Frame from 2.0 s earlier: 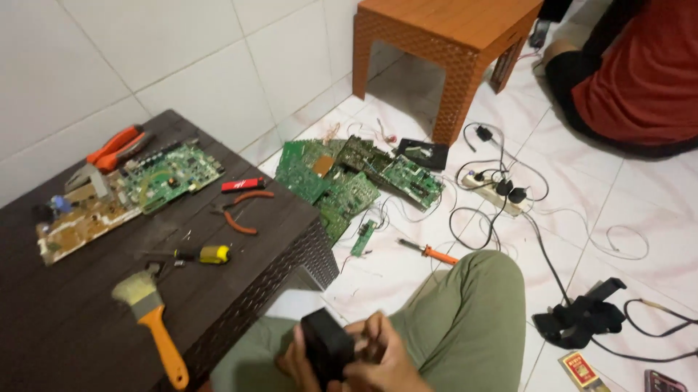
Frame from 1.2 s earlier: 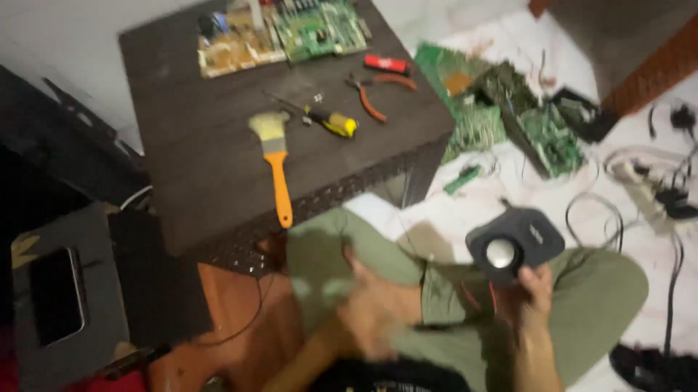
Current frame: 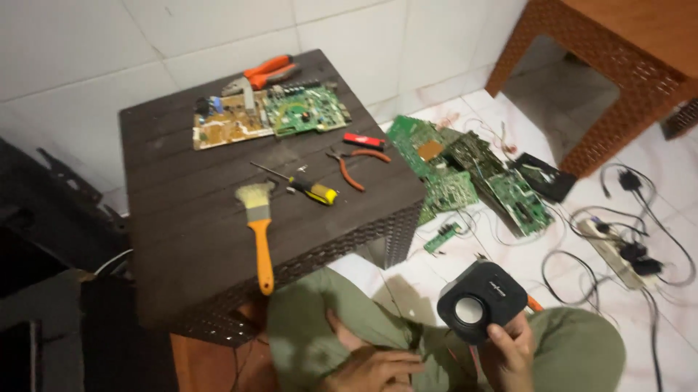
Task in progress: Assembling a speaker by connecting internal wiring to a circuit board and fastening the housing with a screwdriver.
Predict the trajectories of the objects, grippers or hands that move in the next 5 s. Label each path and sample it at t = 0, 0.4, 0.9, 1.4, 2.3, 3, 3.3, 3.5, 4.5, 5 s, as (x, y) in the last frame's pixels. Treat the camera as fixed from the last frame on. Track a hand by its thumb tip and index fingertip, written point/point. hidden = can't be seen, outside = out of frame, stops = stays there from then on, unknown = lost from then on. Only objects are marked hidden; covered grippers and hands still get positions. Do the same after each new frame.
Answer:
small black speaker: (481, 302) (444, 211) (325, 106) (273, 131) (266, 125) stops
red and black speaker wire: (473, 357) (437, 263) (333, 149) hidden hidden (238, 87) (235, 84) (237, 84) stops
left hand: (406, 375)/(417, 359) (333, 235)/(328, 207) (296, 150)/(280, 153) (276, 122)/(260, 96) (267, 106)/(246, 76) (231, 86)/(229, 82) (222, 82)/(223, 81) (238, 88)/(229, 83) (240, 94)/(237, 91) (242, 95)/(241, 90)
right hand: (493, 325)/(493, 292) (444, 233)/(480, 233) (328, 122)/(355, 108) (282, 133)/(304, 116) (260, 48)/(259, 45) (242, 90)/(245, 85) (242, 84)/(246, 81) (247, 82)/(250, 75) (243, 86)/(248, 83) (241, 88)/(245, 85)

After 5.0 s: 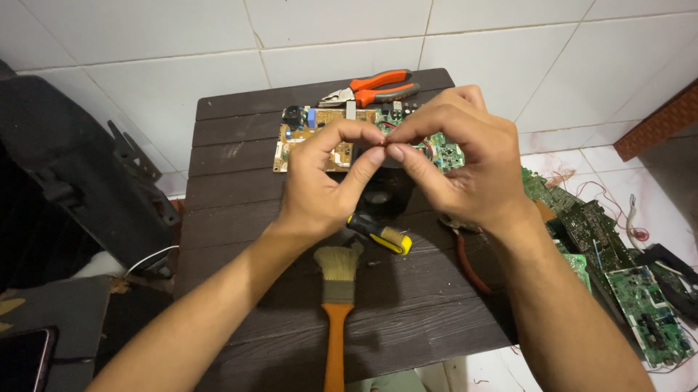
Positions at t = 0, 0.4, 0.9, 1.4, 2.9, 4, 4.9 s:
right hand: (386, 145)/(395, 142) (393, 136)/(405, 141) (381, 145)/(391, 137) (396, 138)/(404, 148) (393, 135)/(404, 140) (396, 137)/(405, 155) (386, 137)/(401, 139)

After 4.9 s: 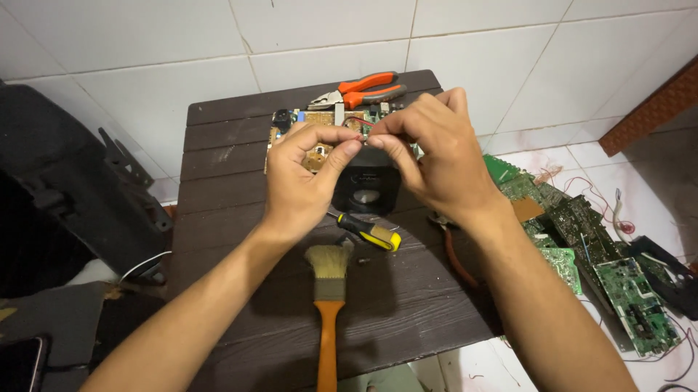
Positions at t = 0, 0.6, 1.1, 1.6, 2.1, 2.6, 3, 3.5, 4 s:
small black speaker: (368, 183) (368, 183) (368, 175) (396, 166) (387, 186) (383, 183) (390, 186) (397, 176) (393, 182)
red and black speaker wire: (363, 128) (348, 119) (318, 123) (267, 163) (282, 159) (298, 157) (315, 158) (304, 164) (285, 172)
left hand: (356, 142)/(356, 140) (316, 118)/(317, 111) (270, 101)/(270, 96) (183, 93)/(182, 94) (226, 88)/(225, 78) (282, 109)/(282, 101) (301, 121)/(300, 108) (275, 107)/(278, 99) (216, 85)/(220, 79)
right hand: (370, 138)/(385, 139) (378, 131)/(376, 131) (353, 190)/(367, 145) (380, 173)/(393, 132) (377, 207)/(369, 155) (367, 207)/(371, 159) (390, 196)/(379, 139) (398, 192)/(382, 139) (394, 191)/(381, 149)

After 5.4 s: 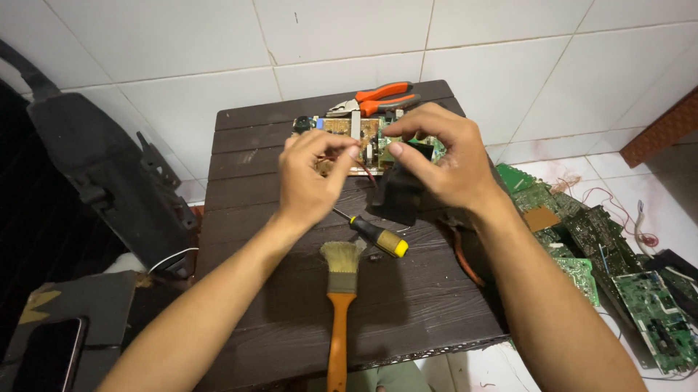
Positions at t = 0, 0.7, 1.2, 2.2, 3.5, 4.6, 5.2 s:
red and black speaker wire: (358, 161) (371, 158) (375, 161) (370, 159) (363, 164) (371, 166) (373, 167)
left hand: (356, 149)/(357, 146) (368, 156)/(371, 153) (374, 162)/(374, 161) (368, 156)/(371, 153) (350, 144)/(345, 140) (360, 159)/(363, 153) (372, 169)/(373, 155)
right hand: (388, 149)/(386, 133) (382, 150)/(387, 152) (383, 150)/(389, 151) (387, 146)/(391, 149) (445, 119)/(408, 126) (450, 115)/(416, 133) (423, 128)/(409, 149)

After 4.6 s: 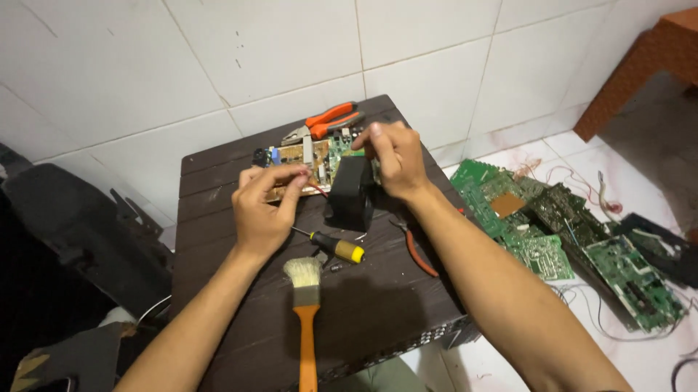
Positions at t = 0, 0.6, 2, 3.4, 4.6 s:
small black speaker: (351, 191) (350, 191) (329, 197) stops
red and black speaker wire: (314, 185) (315, 185) (284, 186) (286, 202) hidden
left hand: (304, 180)/(305, 175) (315, 187)/(313, 174) (303, 181)/(303, 163) (319, 199)/(305, 159) (316, 185)/(308, 157)
right hand: (373, 130)/(351, 150) (352, 144)/(348, 164) (336, 147)/(325, 156) (338, 143)/(332, 160) (337, 146)/(332, 161)

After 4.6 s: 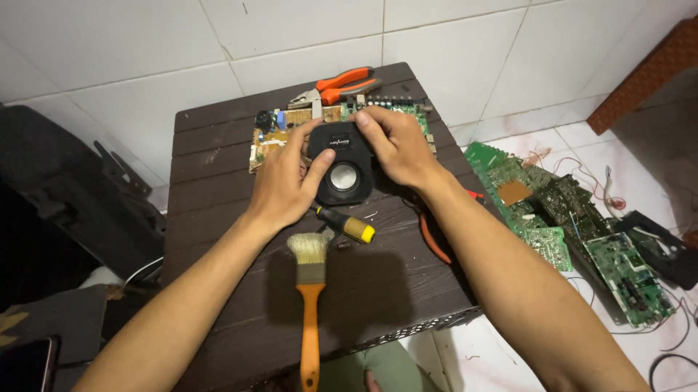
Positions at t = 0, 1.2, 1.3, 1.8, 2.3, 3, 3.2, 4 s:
left hand: (331, 153)/(323, 120) (343, 167)/(324, 127) (343, 167)/(325, 126) (345, 172)/(328, 127) (346, 171)/(328, 127) (336, 157)/(317, 122) (335, 158)/(317, 123) (343, 163)/(324, 121)
right hand: (360, 110)/(350, 128) (355, 126)/(343, 127) (356, 126)/(345, 128) (356, 130)/(348, 131) (355, 129)/(348, 126) (363, 117)/(349, 110) (361, 119)/(347, 113) (359, 132)/(354, 122)

